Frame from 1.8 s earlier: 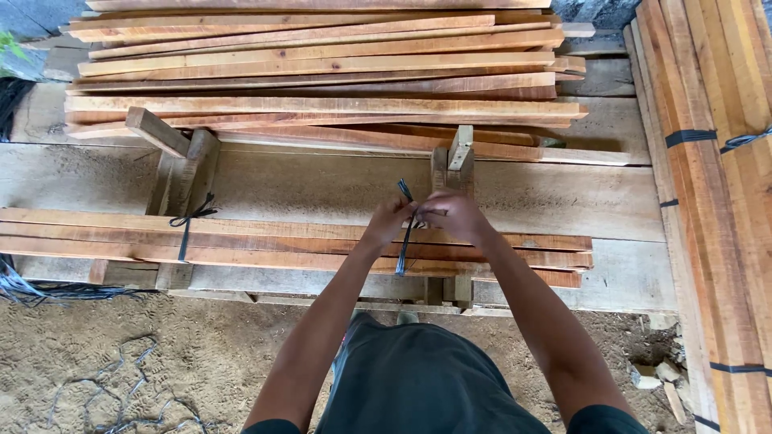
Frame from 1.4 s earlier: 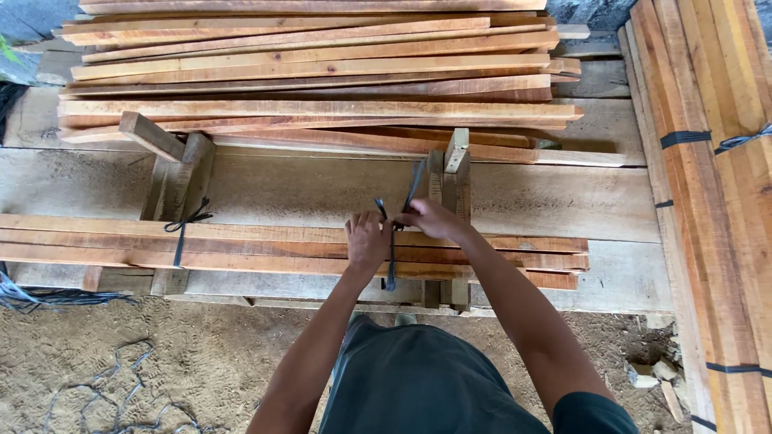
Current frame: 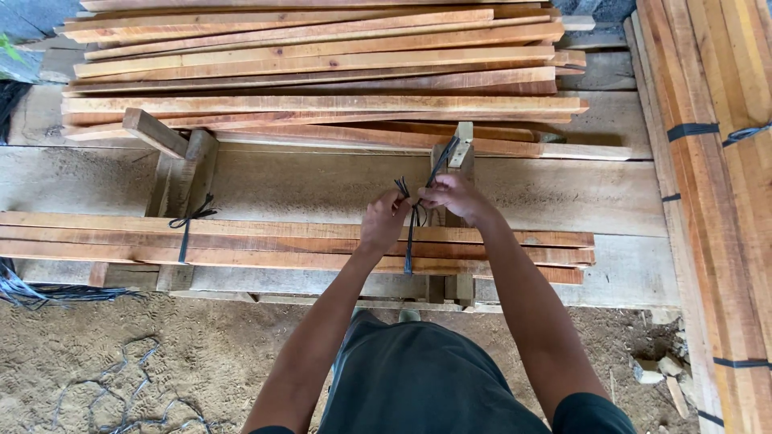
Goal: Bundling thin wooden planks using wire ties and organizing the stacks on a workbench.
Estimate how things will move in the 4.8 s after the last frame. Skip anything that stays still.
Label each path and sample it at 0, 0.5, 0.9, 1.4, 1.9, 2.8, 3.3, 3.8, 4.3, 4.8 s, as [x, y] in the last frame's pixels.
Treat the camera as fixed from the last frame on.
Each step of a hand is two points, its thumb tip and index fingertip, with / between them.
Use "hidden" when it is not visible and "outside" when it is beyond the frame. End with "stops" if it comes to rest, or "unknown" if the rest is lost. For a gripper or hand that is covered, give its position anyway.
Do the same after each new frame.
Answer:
black plastic tie: [414, 219] [413, 222] [415, 222] [415, 238] [408, 236] stops
left hand: [408, 198]/[404, 205] [400, 210]/[398, 218] [407, 194]/[414, 201] [401, 229]/[411, 240] [391, 225]/[402, 234] [395, 238]/[400, 230] [402, 220]/[415, 228] [395, 217]/[398, 242] [395, 213]/[397, 238] [393, 216]/[395, 244]
right hand: [426, 193]/[429, 194] [420, 184]/[425, 195] [425, 172]/[417, 180] [435, 168]/[426, 181] [387, 188]/[393, 199] [409, 197]/[404, 206] [427, 180]/[424, 190] [409, 202]/[408, 207] [396, 191]/[403, 198] [401, 184]/[401, 200]

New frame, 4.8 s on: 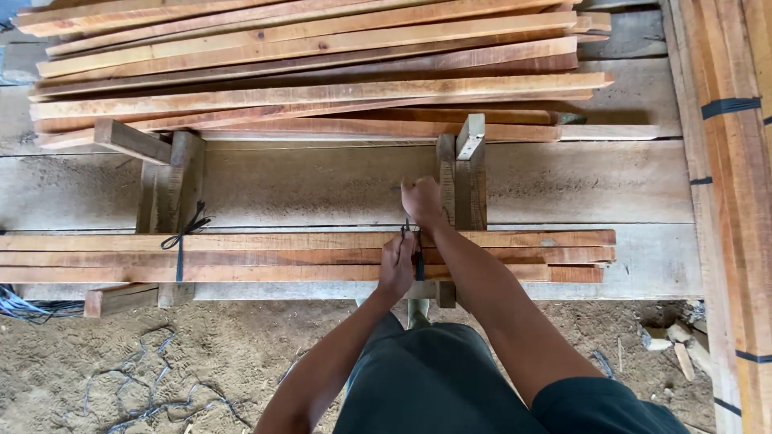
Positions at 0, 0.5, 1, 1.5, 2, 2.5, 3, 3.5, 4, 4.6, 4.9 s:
left hand: [405, 231]/[408, 261] [418, 225]/[424, 249] [412, 233]/[415, 258] [420, 229]/[427, 249] [407, 225]/[415, 249] [412, 227]/[422, 248] [402, 222]/[401, 244] [402, 225]/[408, 248] [402, 222]/[410, 245] [406, 222]/[414, 245] [408, 215]/[412, 241]
right hand: [409, 183]/[409, 199] [402, 190]/[412, 197] [413, 184]/[413, 199] [397, 192]/[406, 201] [412, 183]/[415, 199] [400, 198]/[410, 203] [409, 183]/[411, 196] [395, 188]/[406, 195] [401, 189]/[411, 198] [395, 187]/[404, 196] [410, 175]/[415, 191]

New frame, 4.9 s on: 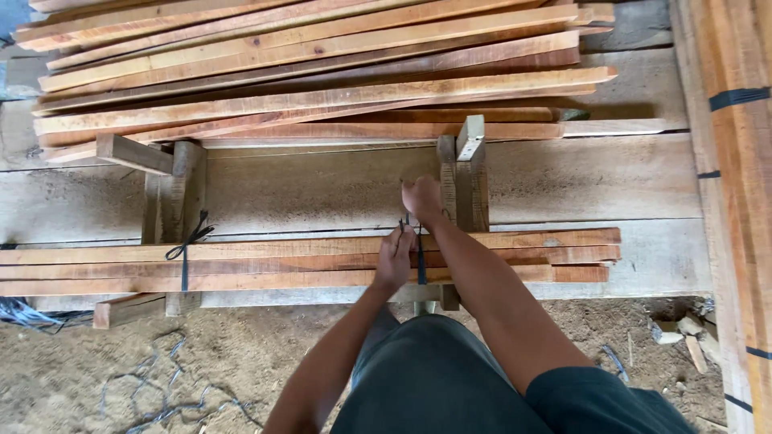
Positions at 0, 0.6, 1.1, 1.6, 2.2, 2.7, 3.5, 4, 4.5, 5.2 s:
left hand: [404, 224]/[409, 250] [403, 203]/[408, 212] [401, 215]/[410, 219] [414, 238]/[411, 247] [427, 223]/[428, 232] [432, 239]/[425, 230] [428, 233]/[420, 231] [432, 232]/[418, 231] [420, 243]/[411, 231] [419, 237]/[409, 234]
right hand: [407, 182]/[413, 197] [430, 240]/[431, 241] [426, 257]/[425, 253] [429, 255]/[420, 240] [459, 225]/[448, 241] [425, 200]/[432, 231] [431, 236]/[430, 219] [434, 241]/[425, 229] [432, 245]/[421, 233] [428, 231]/[426, 234]

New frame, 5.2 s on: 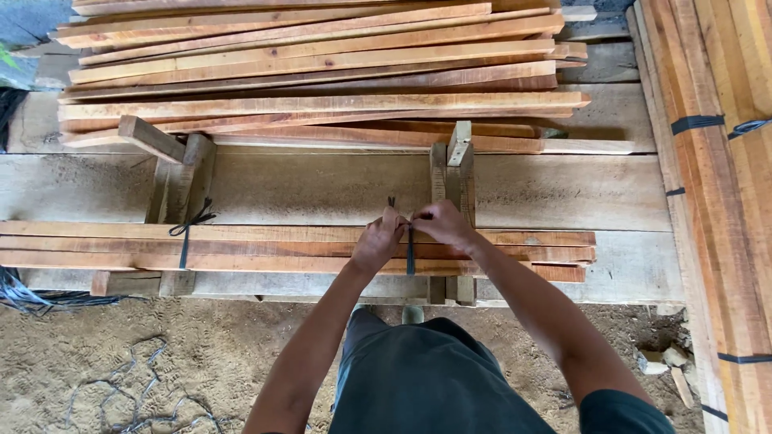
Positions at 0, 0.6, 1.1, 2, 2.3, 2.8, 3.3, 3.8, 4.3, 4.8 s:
tied bundle of thin wooden planks: [296, 248] [296, 248] [296, 248] [296, 248] [296, 248] [296, 248] [296, 248] [296, 248] [272, 264] [280, 258]
left hand: [406, 228]/[397, 225] [404, 226]/[408, 223] [410, 227]/[407, 224] [401, 221]/[400, 220] [396, 218]/[395, 218] [397, 232]/[392, 228] [395, 231]/[394, 227] [349, 229]/[343, 239] [326, 248]/[311, 230] [250, 278]/[233, 233]
right hand: [414, 222]/[412, 225] [410, 217]/[408, 221] [409, 214]/[408, 220] [403, 193]/[417, 201] [405, 193]/[418, 201] [400, 201]/[413, 202] [400, 200]/[414, 206] [412, 195]/[425, 203] [386, 241]/[399, 218] [381, 259]/[401, 227]

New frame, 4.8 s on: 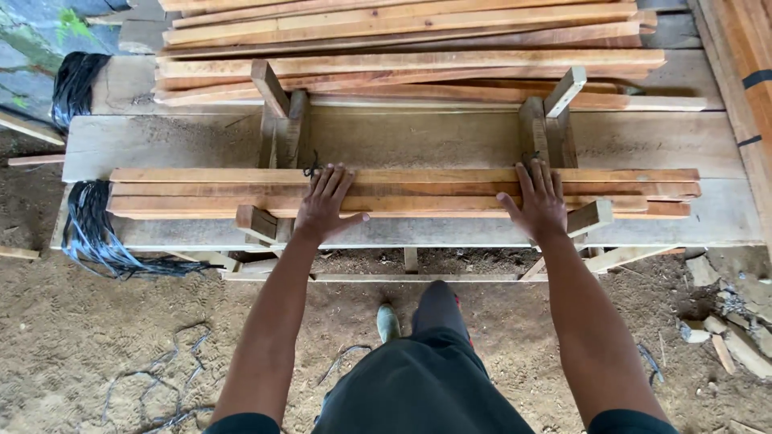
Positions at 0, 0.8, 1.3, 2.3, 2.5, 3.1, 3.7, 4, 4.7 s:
tied bundle of thin wooden planks: [404, 193] [381, 167] [399, 152] [381, 153] [386, 153] [392, 149] [394, 150] [395, 150] [404, 151]
left hand: [364, 219]/[353, 172] [351, 160]/[336, 144] [342, 124]/[332, 136] [368, 140]/[352, 134] [376, 164]/[358, 134] [318, 167]/[296, 130] [313, 168]/[293, 134] [318, 168]/[297, 134] [391, 170]/[378, 134]
right hand: [499, 195]/[519, 164] [502, 141]/[516, 156] [508, 108]/[521, 134] [420, 138]/[433, 138] [417, 160]/[434, 138] [452, 158]/[479, 125] [452, 160]/[481, 130] [454, 161]/[482, 130] [460, 158]/[487, 130]

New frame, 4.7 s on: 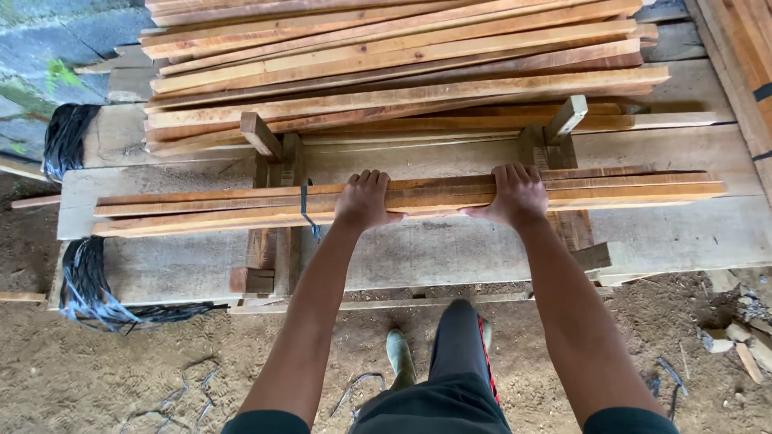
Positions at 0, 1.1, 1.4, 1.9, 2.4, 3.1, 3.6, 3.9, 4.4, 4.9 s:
tied bundle of thin wooden planks: [410, 199] [407, 205] [410, 201] [416, 206] [414, 208] [406, 209] [404, 209] [399, 205] [392, 206] [377, 207]
left hand: [398, 218]/[383, 183] [476, 221]/[473, 184] [476, 218]/[467, 183] [533, 221]/[523, 182] [536, 219]/[524, 182] [519, 219]/[522, 178] [364, 231]/[369, 186] [362, 227]/[365, 185] [352, 227]/[357, 187] [355, 223]/[358, 187]
right hand: [469, 203]/[495, 176] [560, 220]/[549, 176] [612, 211]/[630, 170] [614, 211]/[633, 174] [617, 214]/[634, 181] [611, 213]/[624, 181] [593, 219]/[612, 174] [488, 233]/[510, 176] [418, 220]/[432, 185] [423, 221]/[433, 184]

